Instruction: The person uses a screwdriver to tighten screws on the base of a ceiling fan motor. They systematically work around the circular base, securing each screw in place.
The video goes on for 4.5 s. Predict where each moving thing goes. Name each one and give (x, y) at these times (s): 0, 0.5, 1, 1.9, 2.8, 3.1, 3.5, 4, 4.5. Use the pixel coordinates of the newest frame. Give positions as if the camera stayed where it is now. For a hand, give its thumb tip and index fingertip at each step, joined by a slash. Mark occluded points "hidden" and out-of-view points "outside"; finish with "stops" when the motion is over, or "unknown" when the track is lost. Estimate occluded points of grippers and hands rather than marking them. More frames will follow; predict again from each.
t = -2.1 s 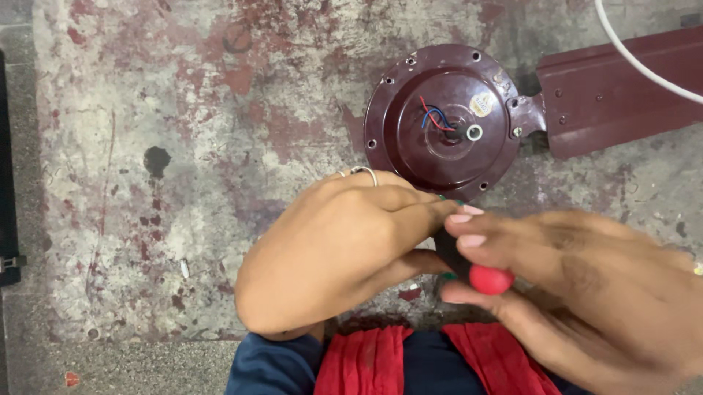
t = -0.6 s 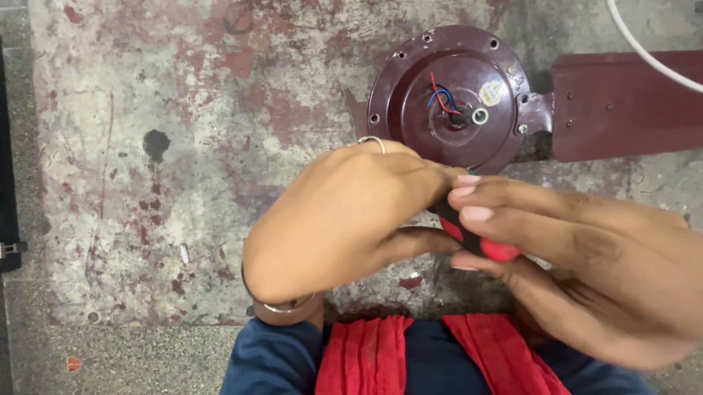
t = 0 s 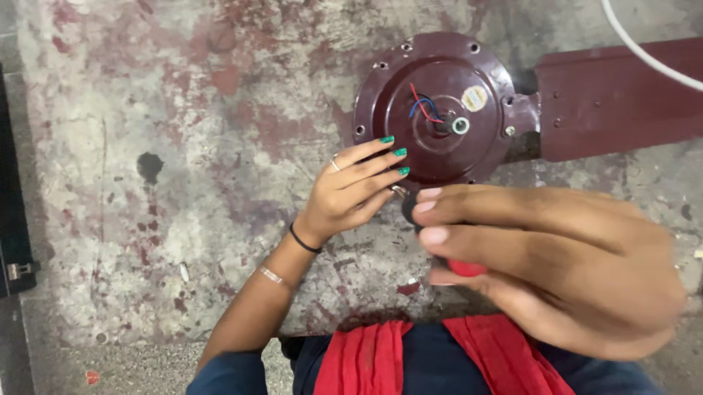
red and black screwdriver: (417, 211) (411, 219) (428, 220) (406, 242) (423, 266) (433, 265) (505, 214) (479, 203) (443, 224)
left hand: (392, 192)/(400, 175) (382, 190)/(383, 189) (390, 195)/(390, 195) (395, 198)/(398, 191) (395, 202)/(396, 193) (395, 197)/(393, 188) stops
right hand: (473, 269)/(453, 232) (480, 277)/(441, 236) (484, 257)/(444, 214) (397, 262)/(414, 218) (430, 315)/(434, 258) (410, 298)/(410, 262) (539, 185)/(522, 202) (527, 245)/(569, 222) (485, 260)/(456, 231)

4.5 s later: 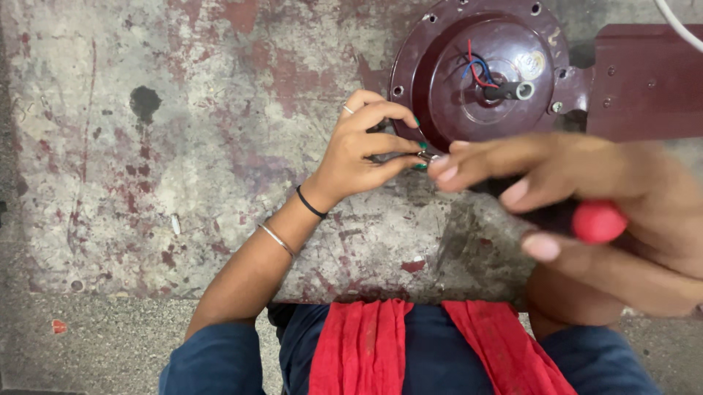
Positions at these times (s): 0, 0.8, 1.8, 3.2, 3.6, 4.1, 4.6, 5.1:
red and black screwdriver: (500, 189) (475, 127) (560, 223) (541, 119) (503, 197) (590, 238) (475, 163) (486, 167)
left hand: (415, 163)/(412, 150) (414, 165)/(411, 152) (420, 166)/(415, 154) (429, 167)/(422, 154) (430, 166)/(423, 154) (427, 165)/(421, 153) (429, 165)/(418, 153) (427, 159)/(419, 150)
right hand: (540, 235)/(523, 197) (560, 197)/(531, 191) (507, 247)/(468, 193) (636, 113)/(595, 76) (513, 218)/(535, 198) (535, 266)/(560, 245) (568, 149)/(549, 184) (591, 156)/(552, 173)

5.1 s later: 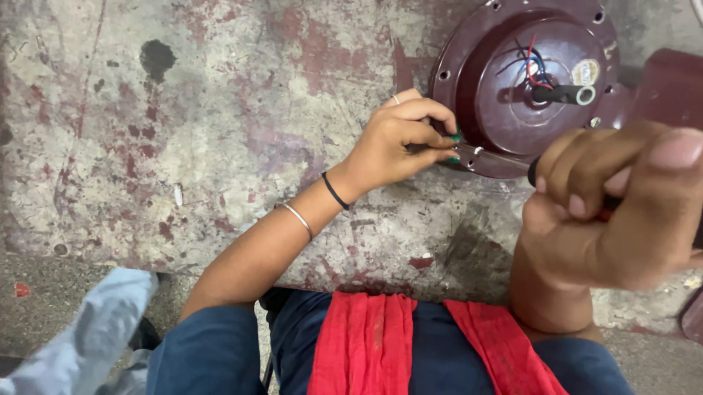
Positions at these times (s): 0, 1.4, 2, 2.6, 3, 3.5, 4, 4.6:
red and black screwdriver: (536, 172) (578, 201) (572, 207) (563, 199) (571, 192) (571, 194) (602, 169) (579, 191)
right hand: (657, 174)/(606, 186) (568, 240)/(620, 170) (576, 257)/(610, 241) (571, 248)/(609, 238) (568, 237)/(613, 225) (536, 251)/(585, 220) (561, 213)/(651, 93) (592, 248)/(609, 192)

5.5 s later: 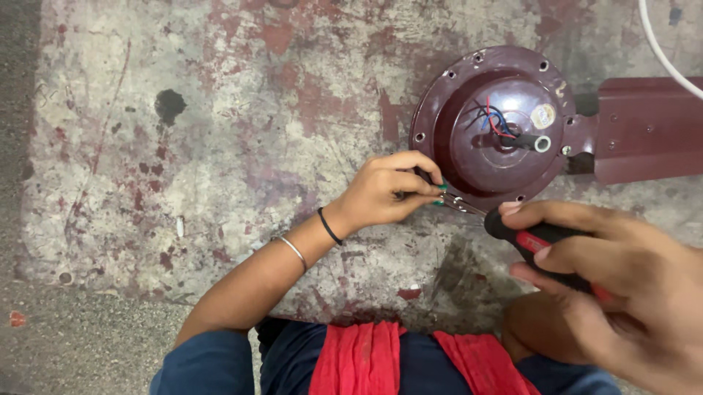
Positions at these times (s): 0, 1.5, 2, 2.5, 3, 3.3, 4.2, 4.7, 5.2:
red and black screwdriver: (518, 233) (552, 222) (544, 222) (520, 233) (539, 224) (524, 233) (499, 212) (518, 195) (547, 230)
small silver screw: (443, 194) (443, 191) (443, 191) (438, 191) (438, 193) (438, 193) (447, 194) (445, 190) (458, 200)
left hand: (433, 199)/(432, 192) (434, 198)/(435, 187) (434, 197)/(436, 187) (432, 195)/(434, 185) (430, 197)/(432, 187) (429, 198)/(433, 187) (433, 195)/(436, 189) (439, 195)/(436, 186) (438, 204)/(447, 202)
right hand: (559, 279)/(542, 266) (519, 338)/(528, 238) (518, 322)/(524, 230) (495, 268)/(539, 214) (554, 262)/(581, 191) (574, 256)/(556, 229) (631, 206)/(576, 221) (637, 173)/(607, 201) (567, 250)/(612, 208)

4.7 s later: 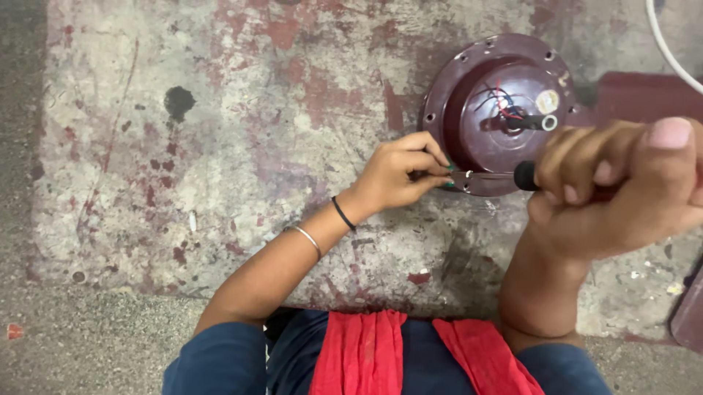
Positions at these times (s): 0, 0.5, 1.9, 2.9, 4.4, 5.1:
red and black screwdriver: (527, 176) (559, 206) (559, 212) (547, 211) (556, 218) (598, 198)
small silver screw: (451, 176) (465, 186) stops
left hand: (445, 181)/(442, 172) (445, 190)/(454, 188) (458, 193)/(465, 180) (471, 201)/(467, 184) (463, 202)/(463, 187) (449, 205)/(459, 187)
right hand: (646, 149)/(616, 178) (580, 224)/(624, 182) (538, 289)/(561, 250) (674, 289)/(670, 268) (573, 278)/(556, 250) (591, 206)/(630, 177)

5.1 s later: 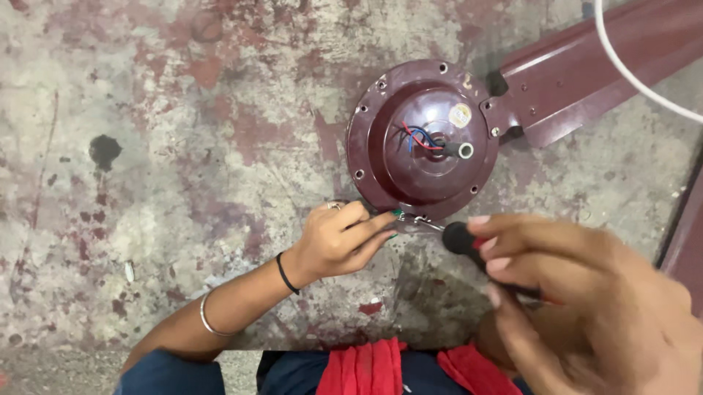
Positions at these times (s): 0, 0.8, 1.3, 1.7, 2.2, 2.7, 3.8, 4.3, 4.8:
red and black screwdriver: (470, 245) (489, 278) (473, 270) (455, 269) (469, 274) (476, 250) (502, 251) (454, 255) (486, 243)
left hand: (389, 234)/(393, 217) (405, 219)/(407, 206) (400, 230)/(401, 218) (396, 226)/(411, 210) (396, 220)/(409, 206) (400, 219)/(408, 204) (405, 219)/(405, 203) (400, 220)/(406, 206) (414, 228)/(411, 203)
right hand: (472, 249)/(487, 226) (472, 291)/(482, 265) (489, 321)/(500, 284) (489, 361)/(473, 317) (489, 333)/(501, 290) (496, 303)/(503, 248) (497, 301)/(510, 253) (493, 291)/(487, 233) (512, 283)/(515, 252)

